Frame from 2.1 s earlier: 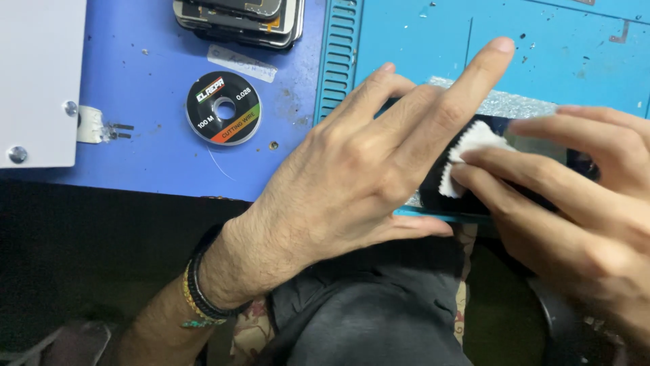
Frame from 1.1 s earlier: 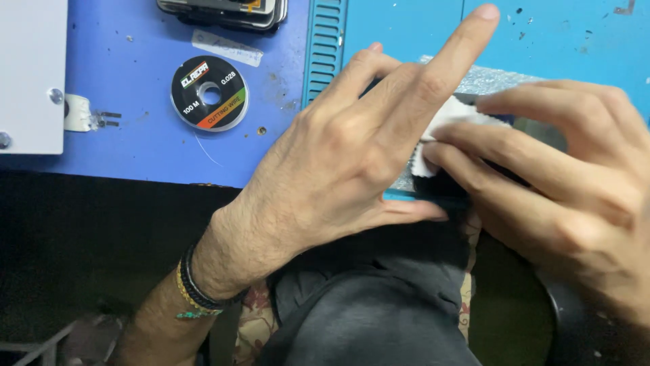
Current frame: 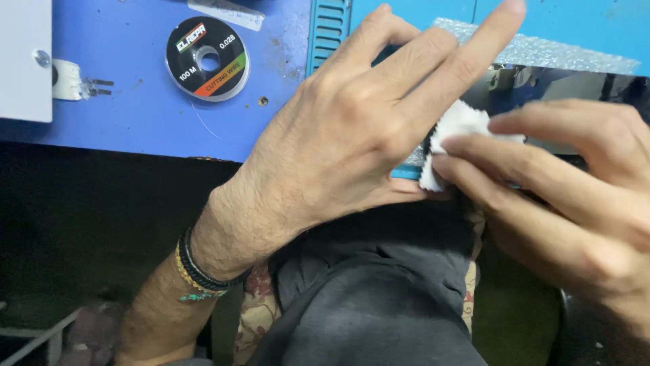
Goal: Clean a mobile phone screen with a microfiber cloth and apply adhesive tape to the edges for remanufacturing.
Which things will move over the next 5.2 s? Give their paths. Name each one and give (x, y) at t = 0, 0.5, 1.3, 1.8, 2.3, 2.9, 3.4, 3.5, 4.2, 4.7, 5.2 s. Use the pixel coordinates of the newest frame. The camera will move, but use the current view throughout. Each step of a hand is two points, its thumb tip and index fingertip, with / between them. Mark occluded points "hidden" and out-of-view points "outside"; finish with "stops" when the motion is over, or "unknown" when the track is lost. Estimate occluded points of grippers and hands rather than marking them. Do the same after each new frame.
white microfiber cloth: (459, 134) (466, 127) (598, 150) (550, 129) (542, 128) (569, 139) (533, 136) (523, 138) (602, 143) (529, 154) (579, 142)
left hand: (427, 176)/(494, 24) (443, 188)/(484, 66) (441, 190)/(501, 68) (445, 191)/(483, 74) (444, 191)/(474, 75) (451, 198)/(479, 75) (450, 186)/(495, 79) (450, 184)/(496, 79) (451, 185)/(494, 79) (473, 186)/(518, 74) (474, 184)/(525, 70)
right hand: (501, 209)/(450, 157) (519, 196)/(460, 153) (580, 226)/(570, 172) (589, 197)/(538, 167) (572, 208)/(533, 172) (570, 192)/(543, 169) (568, 192)/(538, 165) (573, 194)/(535, 167) (577, 189)/(572, 171) (514, 245)/(534, 173) (525, 251)/(549, 165)

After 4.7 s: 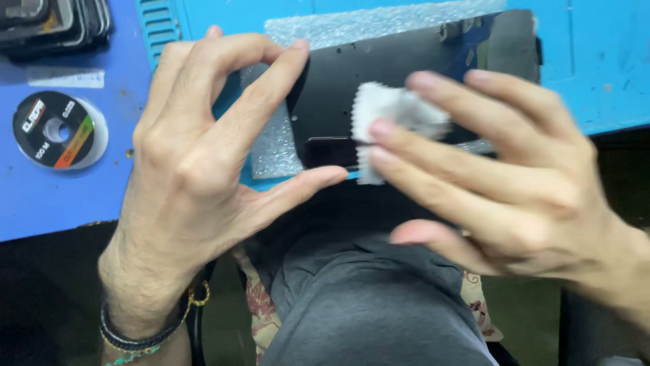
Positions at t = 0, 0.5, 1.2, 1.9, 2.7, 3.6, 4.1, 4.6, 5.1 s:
white microfiber cloth: (394, 118) (415, 99) (327, 99) (383, 115) (441, 80) (471, 107) (462, 121) (460, 126) (461, 207)
left hand: (334, 173)/(297, 51) (335, 170)/(300, 44) (328, 184)/outside (326, 193)/outside (327, 179)/outside (327, 185)/outside (326, 184)/outside (325, 182)/outside (320, 180)/outside
right hand: (414, 218)/(403, 138) (411, 225)/(402, 127) (335, 187)/(322, 94) (348, 212)/(333, 117) (433, 153)/(426, 74) (507, 159)/(490, 95) (484, 178)/(493, 103) (498, 160)/(492, 118) (533, 190)/(524, 163)

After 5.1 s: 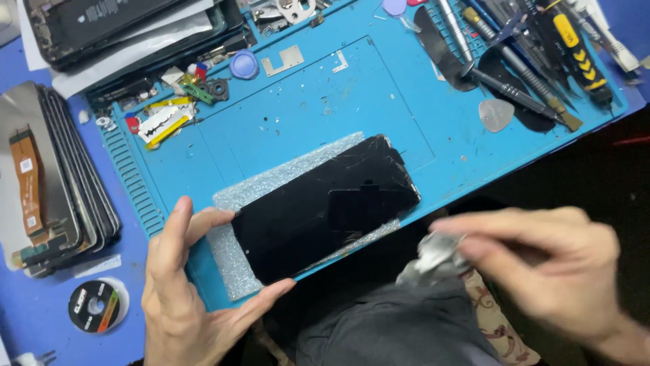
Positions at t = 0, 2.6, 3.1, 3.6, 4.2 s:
white microfiber cloth: (435, 259) (470, 22) (470, 22) (470, 22) hidden
roll of white masking tape: hidden hidden outside (340, 253) (268, 307)
right hand: (457, 250)/(442, 230) outside outside (342, 295)/(337, 274) (331, 352)/(296, 324)

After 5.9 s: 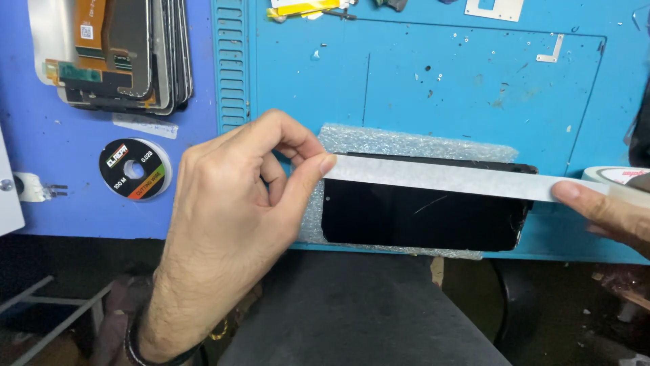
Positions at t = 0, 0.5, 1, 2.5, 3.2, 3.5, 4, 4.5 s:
roll of white masking tape: (622, 185) (621, 185) (620, 184) (606, 188) (606, 187) (604, 184) (606, 176) (643, 181)
strip of white masking tape: (437, 177) (436, 175) (435, 177) (429, 178) (428, 178) (429, 175) (420, 158) (429, 177)
left hand: (326, 159)/(307, 155) (331, 159)/(310, 156) (332, 160)/(312, 156) (325, 166)/(306, 162) (326, 167)/(306, 163) (325, 166)/(306, 164) (314, 163)/(295, 172) (526, 319)/(528, 200)

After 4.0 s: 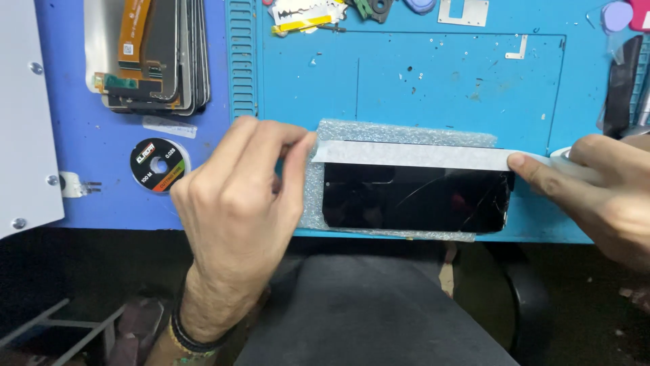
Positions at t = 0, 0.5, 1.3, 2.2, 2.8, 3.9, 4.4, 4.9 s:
roll of white masking tape: (589, 165) (615, 161) (644, 157) outside outside outside (636, 284) (614, 206)
strip of white masking tape: (414, 156) (417, 161) (431, 156) (439, 167) (435, 171) stops
left hand: (314, 143)/(298, 149) (515, 288)/(502, 170) (434, 247)/(392, 140) (545, 165)/(544, 155) (536, 176)/(547, 162) outside/(625, 229) (514, 268)/(484, 260) (315, 194)/(299, 193)
right hand: (564, 182)/(531, 157) (558, 193)/(521, 151) (550, 193)/(533, 147) (559, 178)/(595, 189) (573, 210)/(562, 178) (594, 263)/outside (558, 313)/(570, 265) (556, 222)/(569, 232)

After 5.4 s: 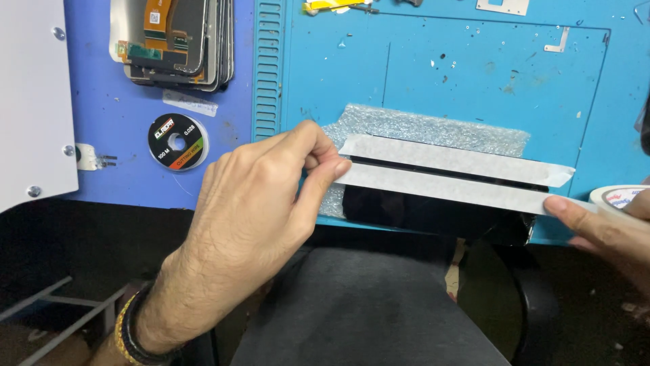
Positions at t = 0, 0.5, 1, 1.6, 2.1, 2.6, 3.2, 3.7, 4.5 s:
roll of white masking tape: (624, 203) (616, 200) (610, 201) (606, 201) (608, 200) (612, 198) (617, 196) (627, 199) (643, 210)
left hand: (343, 163)/(320, 169) (339, 158)/(318, 167) (340, 160)/(319, 168) (342, 159)/(318, 166) (340, 159)/(318, 167) (337, 170)/(318, 171) (337, 173)/(322, 181) (339, 175)/(322, 177) (352, 181)/(336, 179)
right hand: (556, 228)/(564, 221) (561, 228)/(550, 209) (557, 235)/(538, 209) (552, 233)/(534, 205) (546, 234)/(531, 191) (558, 232)/(539, 193) (552, 235)/(535, 200) (567, 243)/(553, 206) (582, 217)/(578, 245)

